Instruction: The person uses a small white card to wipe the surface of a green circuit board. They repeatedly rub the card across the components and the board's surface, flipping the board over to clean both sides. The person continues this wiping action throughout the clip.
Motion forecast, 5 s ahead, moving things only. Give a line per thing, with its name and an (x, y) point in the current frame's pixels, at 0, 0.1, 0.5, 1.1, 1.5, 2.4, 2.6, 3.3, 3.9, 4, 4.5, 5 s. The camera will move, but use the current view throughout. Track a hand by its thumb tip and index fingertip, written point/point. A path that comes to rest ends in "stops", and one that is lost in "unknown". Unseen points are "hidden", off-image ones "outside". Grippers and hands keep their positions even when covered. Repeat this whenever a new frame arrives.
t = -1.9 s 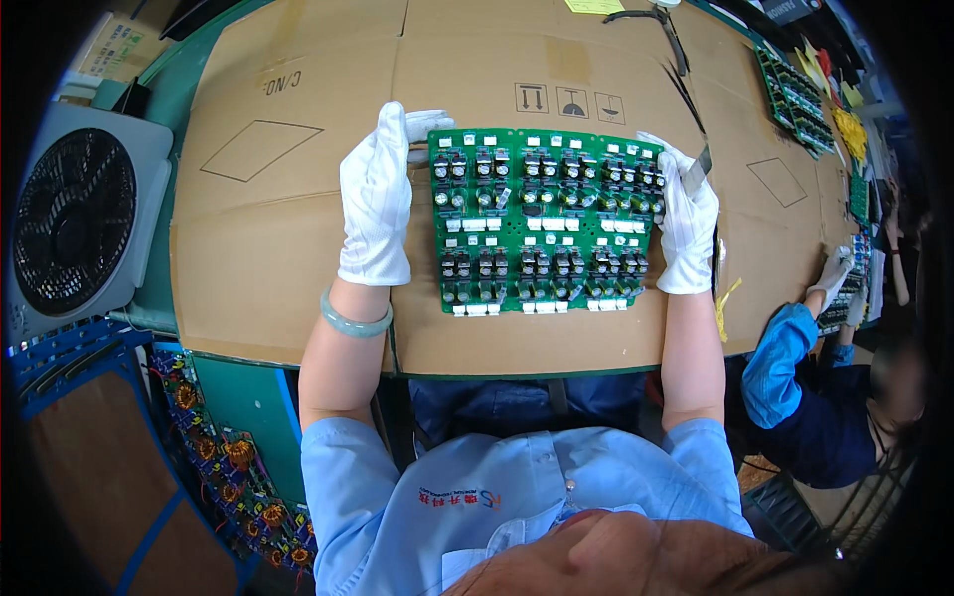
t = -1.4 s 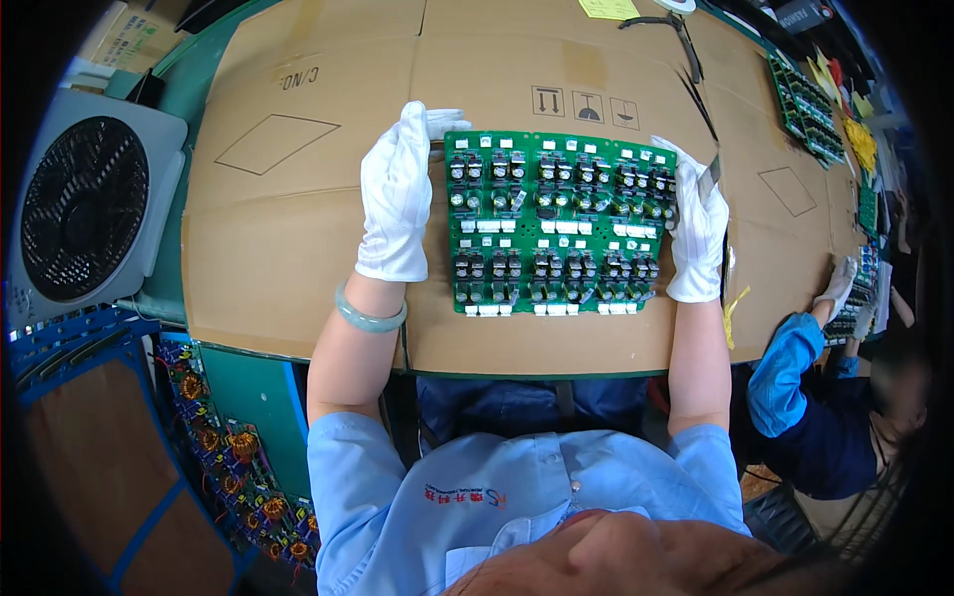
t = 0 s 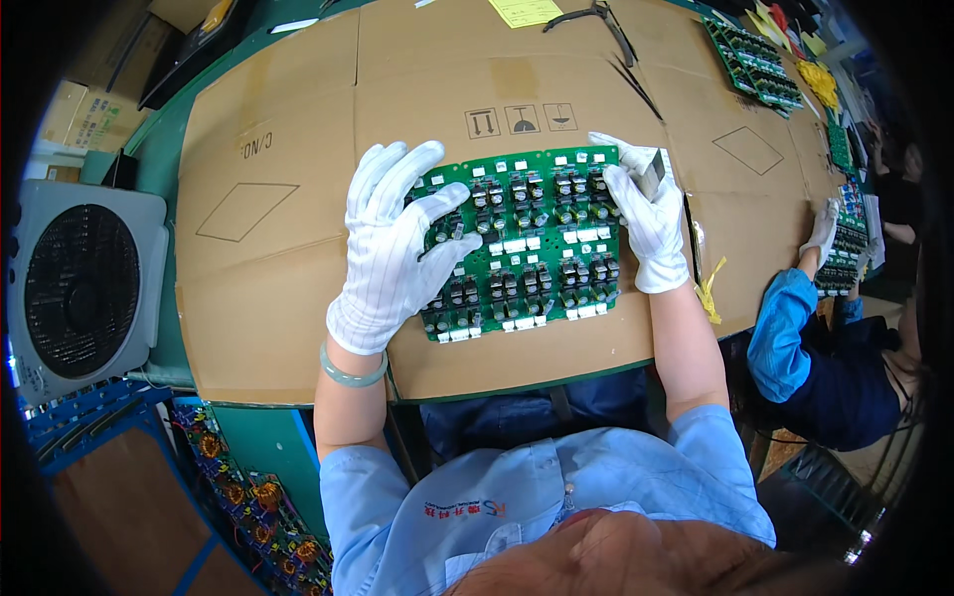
green circuit board: (516, 247) (518, 247) (526, 226) (533, 245) (535, 258) (515, 254) stops
left hand: (461, 242)/(459, 196) (462, 243)/(459, 195) (514, 239)/(521, 181) (529, 228)/(544, 187) (526, 233)/(547, 197) (396, 174)/(387, 154) (392, 181)/(392, 174) (424, 203)/(402, 185) (435, 207)/(409, 188) stops
right hand: (607, 170)/(602, 138) (608, 171)/(603, 137) (605, 178)/(598, 142) (629, 165)/(601, 158) (628, 165)/(597, 169) (629, 162)/(598, 149) (626, 160)/(598, 145) (607, 160)/(591, 143) (595, 216)/(588, 168) (591, 228)/(586, 166) (585, 231)/(578, 173) (583, 227)/(580, 178)

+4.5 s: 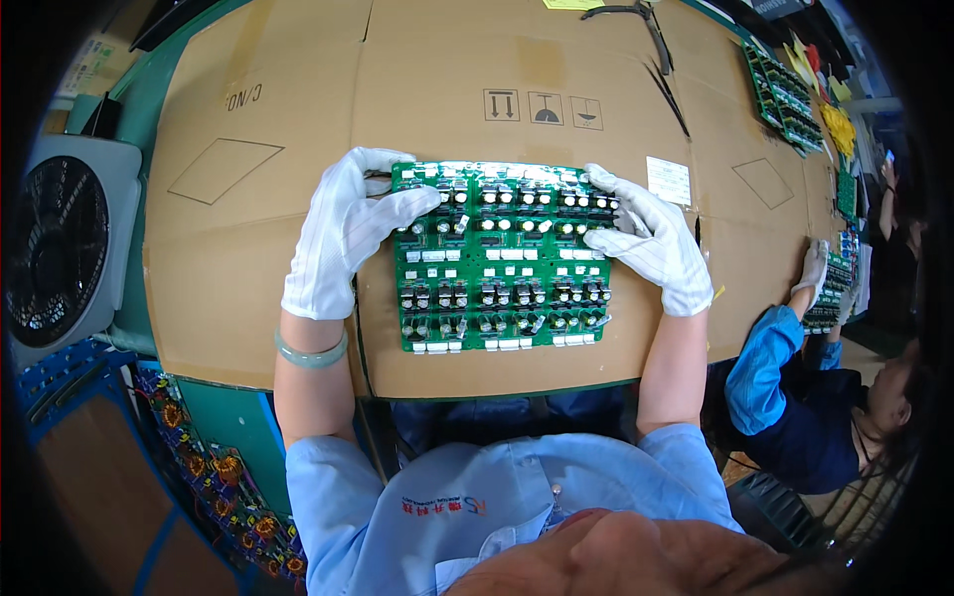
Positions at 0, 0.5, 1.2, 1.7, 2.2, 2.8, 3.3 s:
left hand: (432, 194)/(403, 168) (432, 193)/(405, 169) (434, 195)/(406, 169) (438, 195)/(410, 165) (435, 196)/(405, 168) (429, 210)/(396, 164) (431, 216)/(399, 165)
right hand: (592, 243)/(594, 177) (590, 238)/(594, 182) (594, 240)/(595, 182) (595, 239)/(597, 182) (595, 239)/(597, 180) (633, 184)/(621, 205) (637, 189)/(622, 196)

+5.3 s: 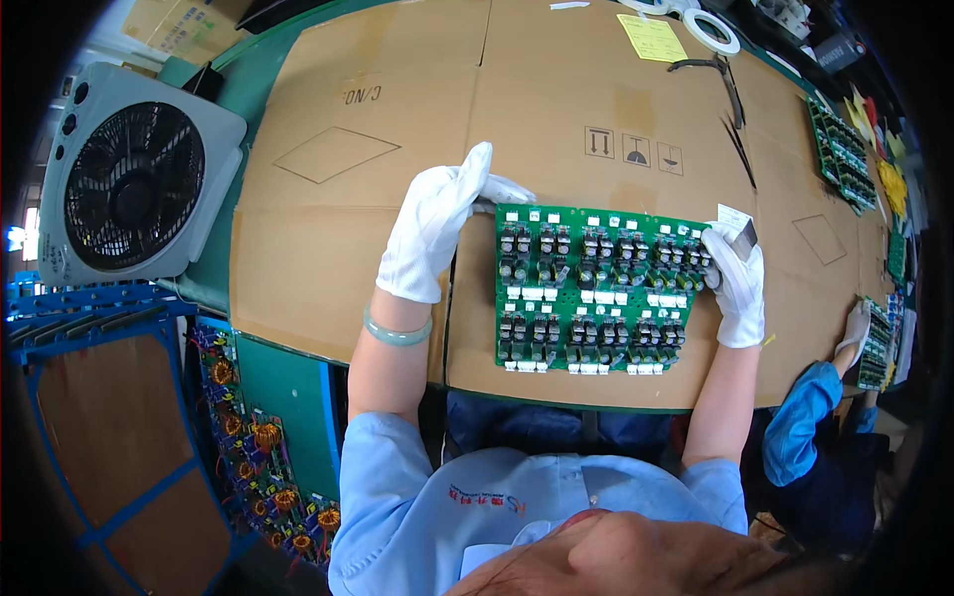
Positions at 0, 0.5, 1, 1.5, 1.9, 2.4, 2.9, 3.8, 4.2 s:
left hand: (483, 153)/(516, 198) (496, 155)/(515, 198) (499, 171)/(505, 177) (508, 228)/(504, 204) (516, 284)/(514, 252) (519, 271)/(519, 246) (518, 275)/(519, 250) (526, 278)/(529, 255) (545, 288)/(533, 256)
right hand: (707, 235)/(702, 233) (709, 232)/(704, 228) (716, 238)/(709, 233) (716, 238)/(708, 235) (710, 240)/(695, 231) (697, 249)/(695, 228) stops

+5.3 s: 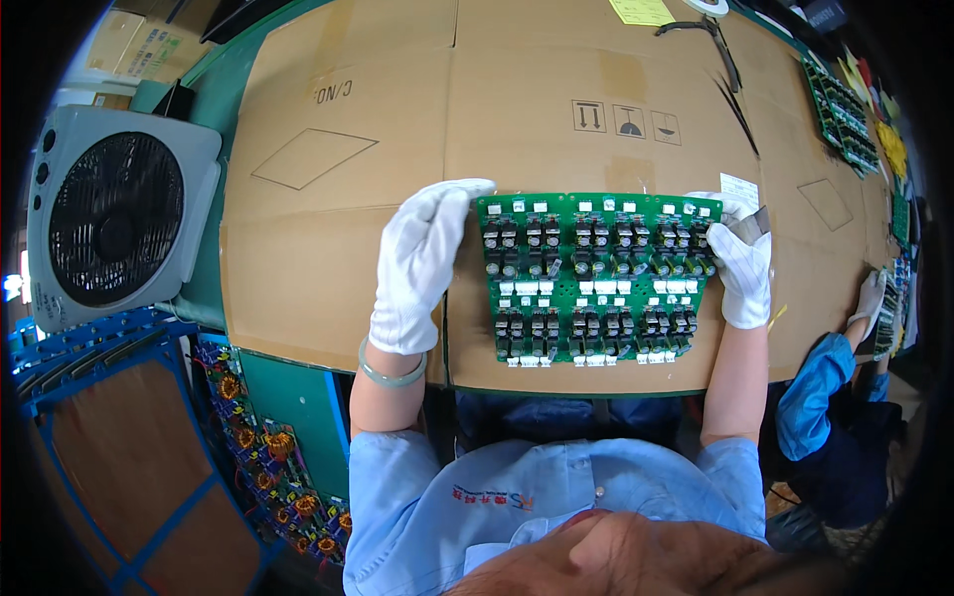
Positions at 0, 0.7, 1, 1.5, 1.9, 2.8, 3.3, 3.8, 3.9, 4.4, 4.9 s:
small blade with white handle: (751, 228) (741, 216) (737, 215) (741, 209) (748, 196) (747, 207) (702, 299) (618, 307) (620, 303) (612, 308) (718, 305)
left hand: (461, 197)/(476, 190) (479, 198)/(484, 197) (473, 197)/(482, 197) (473, 195)/(481, 199) (474, 199)/(486, 201) (470, 200)/(481, 204) (465, 206)/(479, 209) (473, 209)/(483, 206) (479, 212)/(484, 207) (497, 220)/(491, 216) (495, 221)/(488, 217)
right hand: (707, 230)/(701, 200) (708, 219)/(694, 196) (705, 217)/(692, 192) (727, 198)/(693, 183) (733, 184)/(698, 174) (720, 193)/(711, 210) (665, 269)/(674, 230) (621, 289)/(624, 248) (619, 284)/(625, 247) (623, 286)/(625, 258) (680, 267)/(701, 227)

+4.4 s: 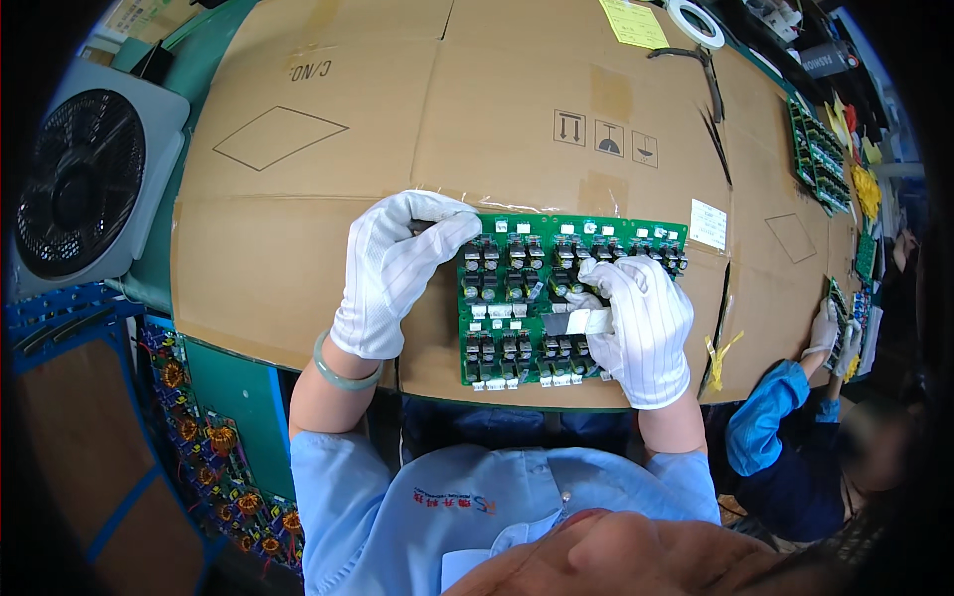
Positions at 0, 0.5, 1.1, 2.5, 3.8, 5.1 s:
small blade with white handle: (577, 322) (685, 326) (597, 349) (581, 315) (623, 328) (609, 294)
left hand: (468, 223)/(461, 218) (465, 223)/(458, 218) (455, 228)/(451, 220) (473, 227)/(462, 222) (440, 215)/(435, 213) (458, 212)/(450, 210)
right hand: (589, 301)/(595, 273) (650, 286)/(675, 249) (599, 312)/(609, 267) (613, 300)/(611, 268) (625, 303)/(638, 263) (640, 294)/(634, 256)

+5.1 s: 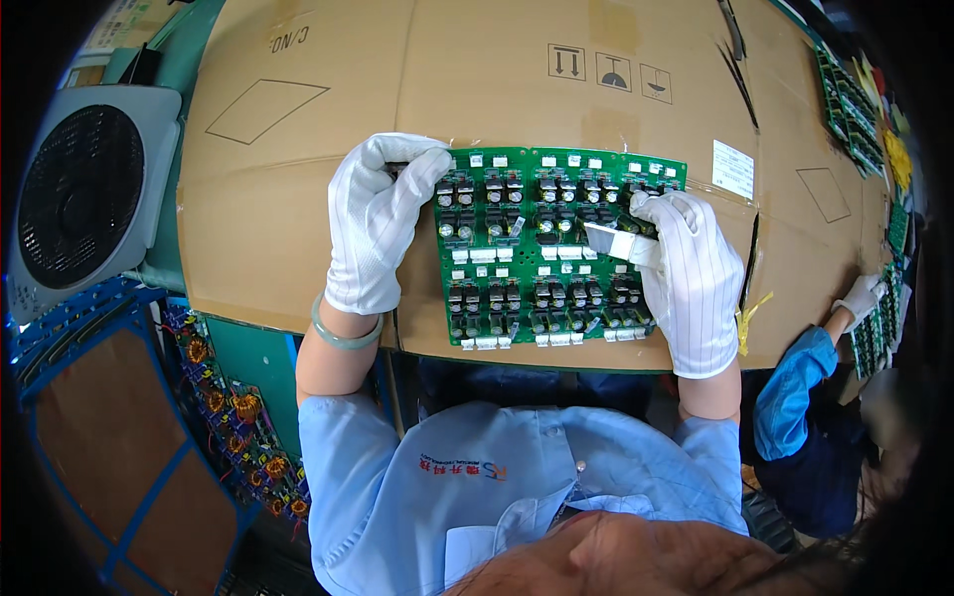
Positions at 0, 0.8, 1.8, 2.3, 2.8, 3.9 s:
green circuit board: (560, 252) (554, 249) (560, 252) (560, 254) (554, 256) (614, 253)
small blade with white handle: (619, 244) (761, 230) (646, 252) (645, 257) (771, 211) (703, 192)
left hand: (440, 160)/(434, 159) (419, 165)/(412, 163) (438, 166)/(430, 165) (440, 167)/(432, 167) (422, 168)/(415, 164) (612, 255)/(647, 229)
right hand: (655, 245)/(644, 202) (728, 201)/(741, 193) (676, 255)/(682, 215) (672, 262)/(681, 225) (729, 194)/(728, 171) (677, 186)/(670, 180)

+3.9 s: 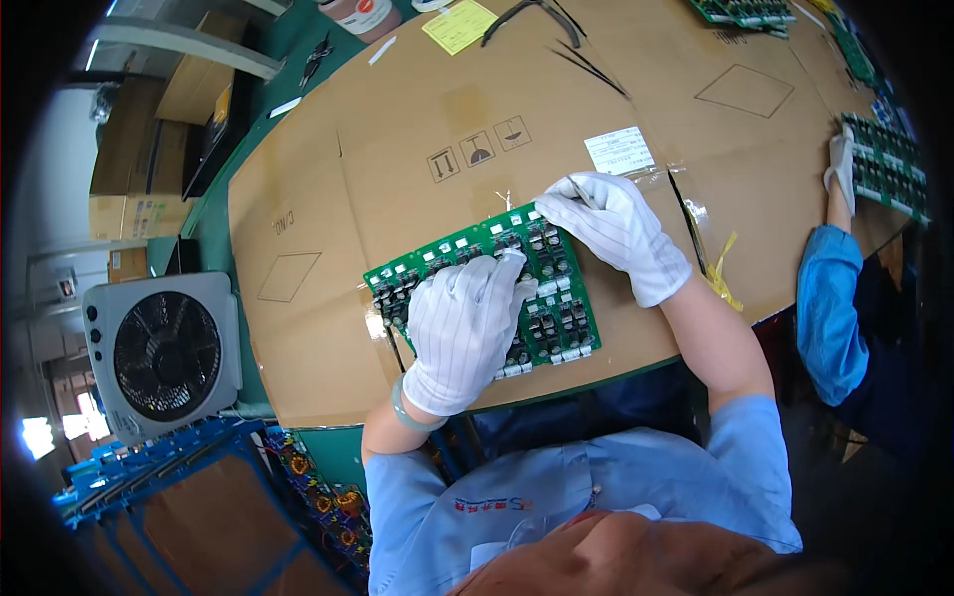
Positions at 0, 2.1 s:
green circuit board: (525, 288) (484, 303)
small blade with white handle: (580, 194) (603, 181)
left hand: (520, 290)/(516, 260) (607, 431)/(599, 422)

